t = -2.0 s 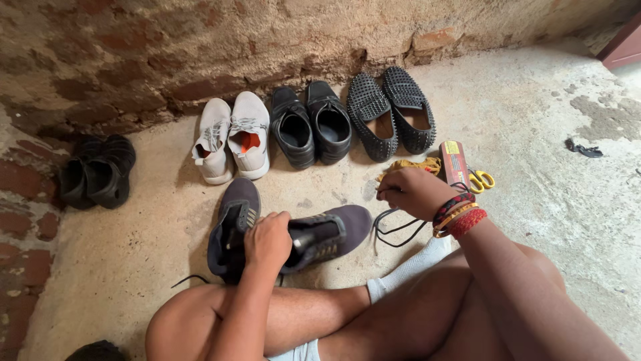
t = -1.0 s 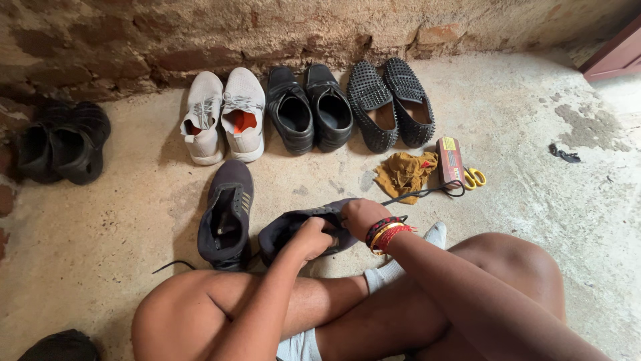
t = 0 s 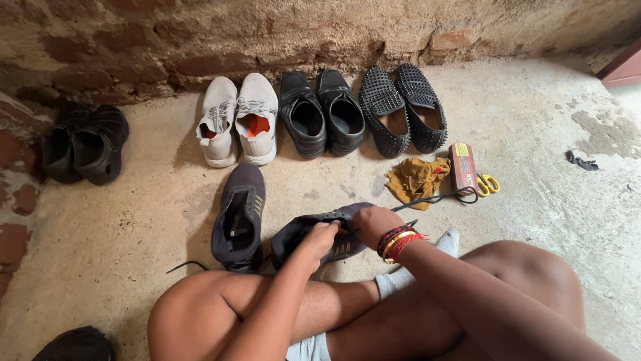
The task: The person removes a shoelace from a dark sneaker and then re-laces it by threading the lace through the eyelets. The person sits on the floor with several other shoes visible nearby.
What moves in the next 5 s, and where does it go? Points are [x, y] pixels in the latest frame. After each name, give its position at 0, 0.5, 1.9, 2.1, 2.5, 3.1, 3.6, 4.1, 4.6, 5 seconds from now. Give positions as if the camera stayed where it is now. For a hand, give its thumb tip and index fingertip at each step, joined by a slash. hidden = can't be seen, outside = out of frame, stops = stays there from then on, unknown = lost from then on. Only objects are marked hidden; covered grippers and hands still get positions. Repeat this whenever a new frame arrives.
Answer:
dark purple sneaker with gold stripes: [320, 233] [322, 233] [323, 238] [322, 238] [324, 240] [327, 243] [328, 245] stops
left hand: [336, 224]/[345, 234] [335, 240]/[348, 235] [340, 236]/[338, 238] [335, 233]/[333, 242] [323, 227]/[332, 226] [332, 231]/[336, 233] [339, 233]/[338, 237] [342, 233]/[345, 236] [345, 231]/[340, 238] [337, 232]/[335, 239]
right hand: [360, 229]/[361, 229] [357, 233]/[359, 231] [354, 237]/[356, 233] [354, 236]/[356, 234] [354, 236]/[354, 233] [357, 216]/[357, 215] [356, 216]/[353, 216] [350, 219]/[345, 218] [350, 224]/[344, 222] [353, 227]/[349, 220]

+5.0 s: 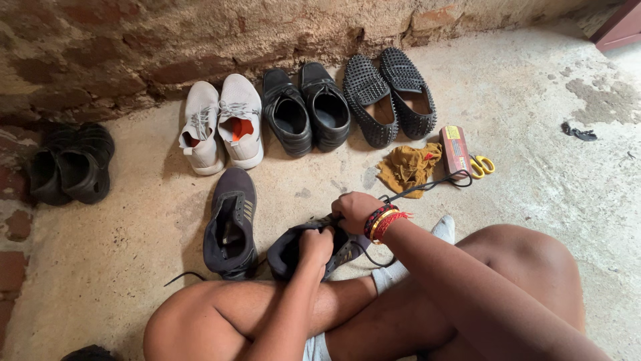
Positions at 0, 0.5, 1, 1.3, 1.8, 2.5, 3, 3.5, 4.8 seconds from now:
dark purple sneaker with gold stripes: [319, 245] [322, 248] [311, 237] [310, 244] [310, 245] [324, 241] [333, 238] [373, 229] [373, 229]
black shoelace: [408, 192] [384, 242] [378, 239] [379, 244] [308, 224] [179, 236] [170, 242] [178, 235] [279, 232]
left hand: [329, 229]/[328, 235] [314, 232]/[312, 239] [300, 228]/[300, 237] [303, 228]/[305, 235] [247, 231]/[253, 237] outside outside outside [275, 222]/[270, 201]
right hand: [342, 223]/[338, 216] [363, 229]/[356, 205] [365, 204]/[354, 199] [345, 214]/[353, 203] [355, 214]/[365, 202] [372, 214]/[386, 200] [394, 206]/[408, 199] [391, 188]/[402, 174] [286, 222]/[288, 217]

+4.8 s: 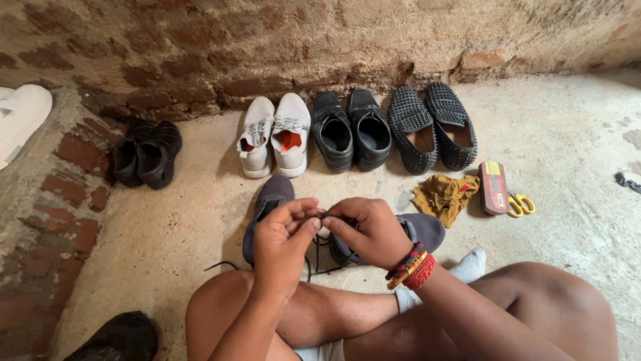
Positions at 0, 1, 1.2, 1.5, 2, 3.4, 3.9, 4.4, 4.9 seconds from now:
dark purple sneaker with gold stripes: [406, 236] [406, 236] [406, 236] [406, 236] [406, 236] [406, 236] [397, 228] [388, 231] [386, 232]
black shoelace: [320, 231] [324, 247] [322, 243] [297, 198] [237, 217] [303, 228] [301, 230] stops
left hand: [318, 221]/[316, 202] [330, 222]/[333, 214] [329, 216]/[331, 210] [239, 143]/[244, 151] [57, 197]/[59, 195] [225, 229]/[223, 220] [364, 227]/[364, 214] [363, 227]/[358, 221] [361, 227]/[357, 223]
right hand: [329, 222]/[330, 218] [336, 231]/[339, 225] [330, 231]/[330, 219] [317, 237]/[310, 244] [373, 227]/[374, 222] [421, 210]/[420, 209] [404, 228]/[413, 223] [407, 219]/[410, 220] [404, 214]/[411, 222]

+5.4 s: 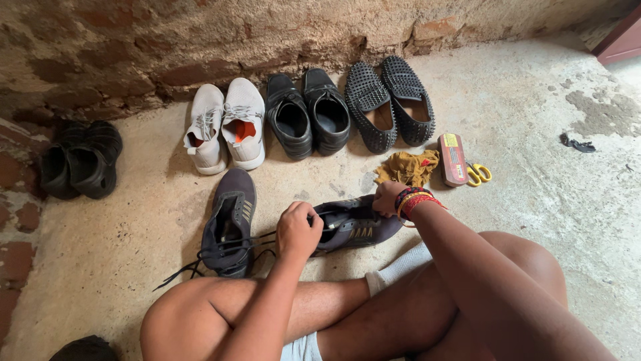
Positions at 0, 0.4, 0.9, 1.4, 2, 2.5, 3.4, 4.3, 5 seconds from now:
dark purple sneaker with gold stripes: [351, 224] [349, 225] [350, 227] [357, 235] [357, 235] [357, 235] [357, 235] [338, 226] [332, 224]
black shoelace: [264, 236] [258, 241] [242, 245] [320, 202] [289, 209] [263, 202] [281, 232] [267, 236] [261, 237]
left hand: [313, 215]/[311, 218] [315, 214]/[310, 213] [315, 216]/[308, 216] [310, 201]/[305, 198] [228, 224]/[230, 217] [172, 209]/[172, 201] [254, 236]/[244, 219] [330, 240]/[323, 233] [327, 241]/[315, 224]
right hand: [375, 206]/[379, 213] [377, 206]/[378, 212] [375, 204]/[379, 210] [335, 218]/[336, 213] [349, 210]/[348, 203] [351, 199]/[340, 195] [379, 204]/[388, 211] [367, 216]/[377, 222] [352, 209]/[354, 213]

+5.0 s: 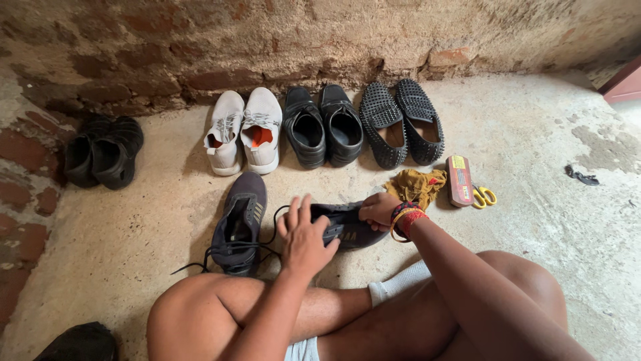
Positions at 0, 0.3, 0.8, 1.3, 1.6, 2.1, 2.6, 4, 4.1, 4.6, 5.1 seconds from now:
dark purple sneaker with gold stripes: [343, 226] [339, 225] [338, 226] [340, 223] [340, 223] [342, 228] [337, 225] [319, 230] stops
black shoelace: [270, 236] [260, 244] [257, 246] [369, 195] [411, 164] hidden hidden [406, 171] [405, 172] [353, 179] [253, 178]
left hand: [335, 244]/[325, 226] [337, 243]/[313, 216] [335, 240]/[313, 223] [334, 237]/[313, 224] [334, 238]/[314, 224] [335, 241]/[317, 230] [323, 238]/[319, 223] [290, 204]/[289, 204] [272, 202]/[272, 201] [193, 194]/[194, 187] [167, 175]/[175, 160]
right hand: [360, 215]/[362, 220] [363, 214]/[364, 219] [369, 210]/[372, 214] [400, 171]/[398, 173] [510, 117]/[504, 121] unknown

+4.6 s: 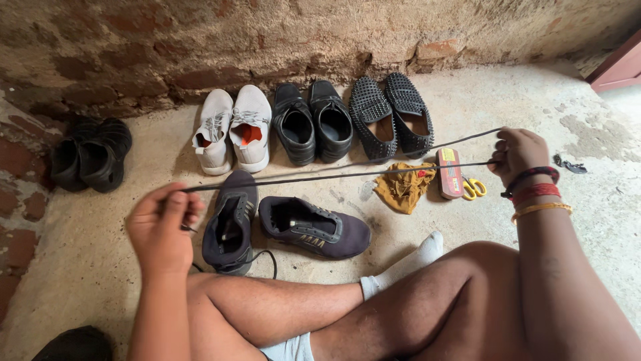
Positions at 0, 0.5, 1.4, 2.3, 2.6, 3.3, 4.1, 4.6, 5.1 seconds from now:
black shoelace: [343, 175] [242, 176] [323, 219] [337, 230] [335, 225] [344, 239] [324, 254] [305, 220] [174, 190]
left hand: [182, 194]/[184, 186] [153, 173]/[161, 159] [306, 213]/[308, 208] [302, 205]/[306, 203] [305, 206]/[308, 205] [311, 209]/[316, 207] [311, 201]/[326, 202] [283, 195]/[302, 194] [14, 130]/[85, 123]
right hand: [502, 133]/[505, 138] [425, 163]/[419, 164] [331, 228]/[339, 244] [347, 140]/[345, 169] [343, 143]/[341, 163] [325, 208]/[329, 218] [312, 222]/[310, 223] [310, 226]/[303, 239] [346, 175]/[334, 179]

